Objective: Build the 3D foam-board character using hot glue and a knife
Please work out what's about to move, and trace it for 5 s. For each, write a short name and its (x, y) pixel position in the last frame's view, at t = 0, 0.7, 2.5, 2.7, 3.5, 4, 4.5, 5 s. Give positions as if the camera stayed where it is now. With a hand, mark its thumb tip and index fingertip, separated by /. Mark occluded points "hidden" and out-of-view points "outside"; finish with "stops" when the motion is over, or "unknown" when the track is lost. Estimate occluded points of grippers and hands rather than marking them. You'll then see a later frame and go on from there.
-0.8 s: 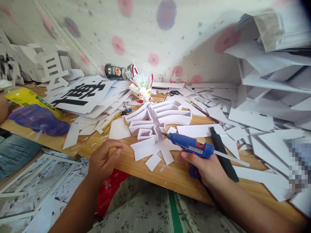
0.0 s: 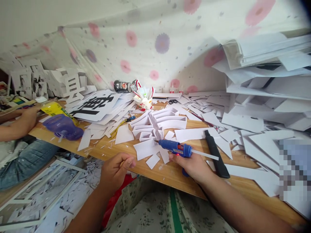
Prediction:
blue hot glue gun: (176, 148) (180, 144) hidden outside hidden hidden hidden hidden
long white foam strip: (192, 134) (192, 134) (192, 134) (192, 134) (192, 134) (187, 134) (183, 136) (147, 177)
left hand: (130, 157)/(133, 164) (134, 163)/(138, 164) unknown
right hand: (169, 154)/(171, 153) (173, 149)/(174, 150) unknown

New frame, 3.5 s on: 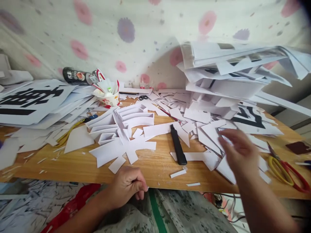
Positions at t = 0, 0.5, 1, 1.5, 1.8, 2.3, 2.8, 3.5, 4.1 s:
long white foam strip: (158, 129) (155, 131) (144, 135) (104, 188) (118, 165) (122, 148) (118, 151) (126, 147) (129, 146)
left hand: (149, 184)/(144, 192) (144, 182)/(152, 185) (129, 187)/(134, 174) (79, 184)/(84, 181) (86, 183)/(92, 179) (91, 168)/(97, 165) (92, 166)/(96, 166) (98, 167)/(102, 157) (100, 167)/(103, 157)

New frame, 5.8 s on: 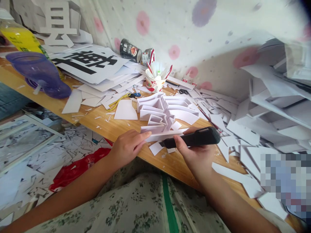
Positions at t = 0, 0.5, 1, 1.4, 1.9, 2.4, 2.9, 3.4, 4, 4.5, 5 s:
black utility knife: (192, 138) (186, 137) (184, 142) (186, 146) (211, 148) (186, 151) (184, 156) hidden (240, 150) (246, 144) (236, 144)
long white foam strip: (165, 135) (163, 135) (166, 134) (167, 134) (164, 136) (169, 135) (169, 134) (168, 133) (196, 149) (204, 145) (199, 146)
left hand: (144, 141)/(150, 134) (144, 141)/(150, 134) (144, 140)/(151, 133) (144, 140)/(151, 134) (143, 139)/(150, 132) (142, 138)/(150, 131) (142, 139)/(151, 132) (139, 138)/(146, 129) (199, 147)/(194, 141) (221, 139)/(207, 137) (219, 140)/(201, 138)
right hand: (175, 137)/(183, 137) (171, 134)/(179, 135) (162, 142)/(165, 141) (162, 139)/(164, 142) (179, 138)/(182, 140) (164, 143)/(167, 146) (161, 142)/(163, 146) (238, 134)/(240, 113) (220, 134)/(223, 120) (226, 129)/(223, 120) (225, 128)/(224, 118)

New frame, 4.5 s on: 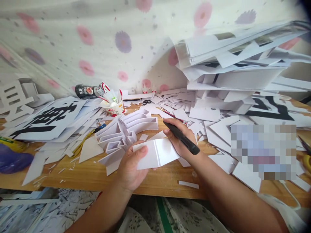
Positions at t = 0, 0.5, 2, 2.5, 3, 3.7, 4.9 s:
blue hot glue gun: hidden hidden hidden outside (169, 157) (170, 162) (171, 165)
long white foam strip: (156, 153) (153, 156) (147, 142) stops
small white foam rectangle: hidden hidden (159, 161) (149, 157) (126, 165) (131, 166) (127, 163)
left hand: (149, 147)/(149, 147) (147, 149)/(145, 150) (154, 159)/(151, 163) (144, 159)/(145, 163) (119, 165)/(121, 173) (123, 165)/(124, 173) (120, 161)/(119, 169)

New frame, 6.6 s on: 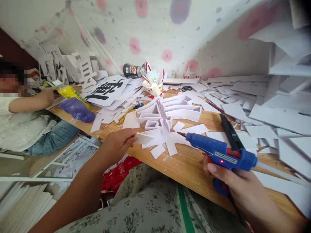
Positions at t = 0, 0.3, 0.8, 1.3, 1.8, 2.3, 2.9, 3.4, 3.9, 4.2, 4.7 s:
small white foam rectangle: (144, 138) (148, 141) stops
left hand: (134, 137)/(133, 142) (143, 138)/(144, 139) (144, 140)/(145, 141) (145, 140)/(145, 142) (146, 140)/(145, 142) (146, 140)/(144, 144) (145, 141)/(142, 145) stops
right hand: (206, 164)/(206, 167) (207, 162)/(205, 160) (207, 165)/(204, 162) (206, 166)/(203, 164) (205, 165)/(203, 168) (203, 163)/(203, 166) (203, 165)/(202, 167) (202, 166)/(199, 168) (203, 164)/(199, 162) (202, 164)/(199, 164) unknown

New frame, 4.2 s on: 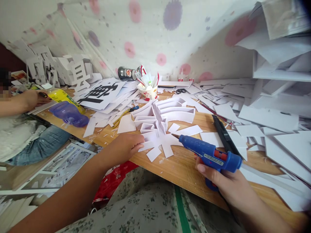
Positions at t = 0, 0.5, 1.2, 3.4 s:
blue hot glue gun: (210, 153) (212, 155) (214, 157) (204, 141)
left hand: (143, 144)/(137, 149) (142, 143)/(137, 149) (115, 135)/(116, 134) (128, 135)/(125, 144)

